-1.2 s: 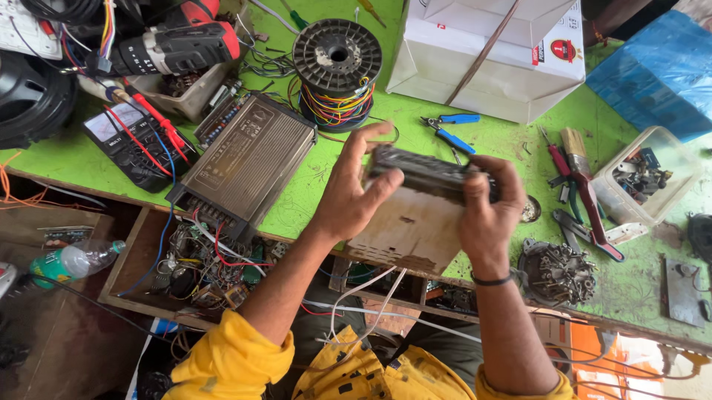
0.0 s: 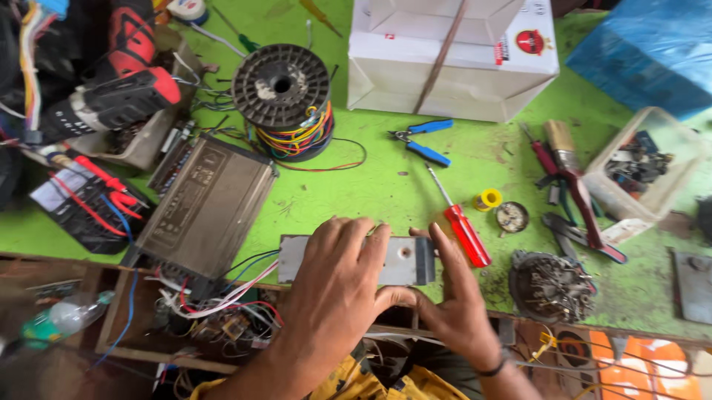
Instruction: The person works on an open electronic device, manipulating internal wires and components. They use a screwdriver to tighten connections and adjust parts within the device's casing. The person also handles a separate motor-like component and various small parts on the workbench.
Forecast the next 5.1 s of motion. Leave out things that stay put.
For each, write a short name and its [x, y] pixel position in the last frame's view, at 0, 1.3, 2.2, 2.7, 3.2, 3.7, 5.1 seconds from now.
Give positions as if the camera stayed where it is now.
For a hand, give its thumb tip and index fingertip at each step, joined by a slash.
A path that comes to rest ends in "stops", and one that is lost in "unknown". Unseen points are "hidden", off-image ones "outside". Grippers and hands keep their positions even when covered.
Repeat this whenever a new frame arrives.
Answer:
car stereo with metal casing and black faceplate: [358, 261] [348, 290] [348, 281] [347, 276] [343, 282] [381, 288] [351, 268]
left hand: [408, 303]/[382, 226] [381, 351]/[367, 271] [387, 334]/[368, 260] [387, 331]/[371, 252] [403, 336]/[378, 246] [364, 317]/[343, 232] [341, 286]/[320, 206]
right hand: [400, 297]/[434, 226] [401, 325]/[405, 262] [456, 236]/[453, 212] [395, 312]/[408, 264] [399, 321]/[411, 265] [390, 333]/[453, 258] [395, 310]/[417, 253]

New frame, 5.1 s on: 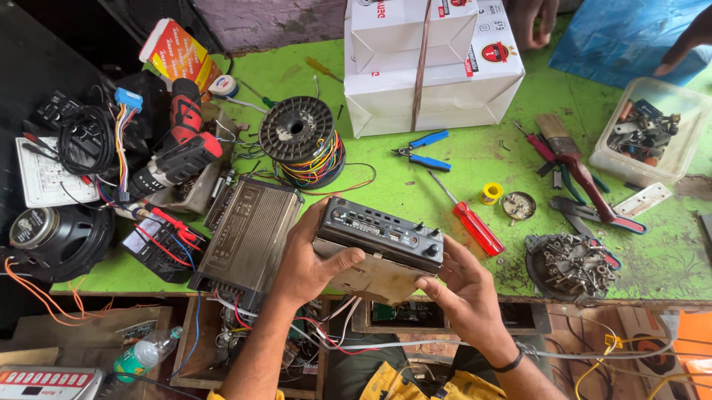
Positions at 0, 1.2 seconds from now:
left hand: [365, 257]/[342, 201] [362, 240]/[333, 195]
right hand: [421, 285]/[435, 237] [412, 256]/[437, 207]

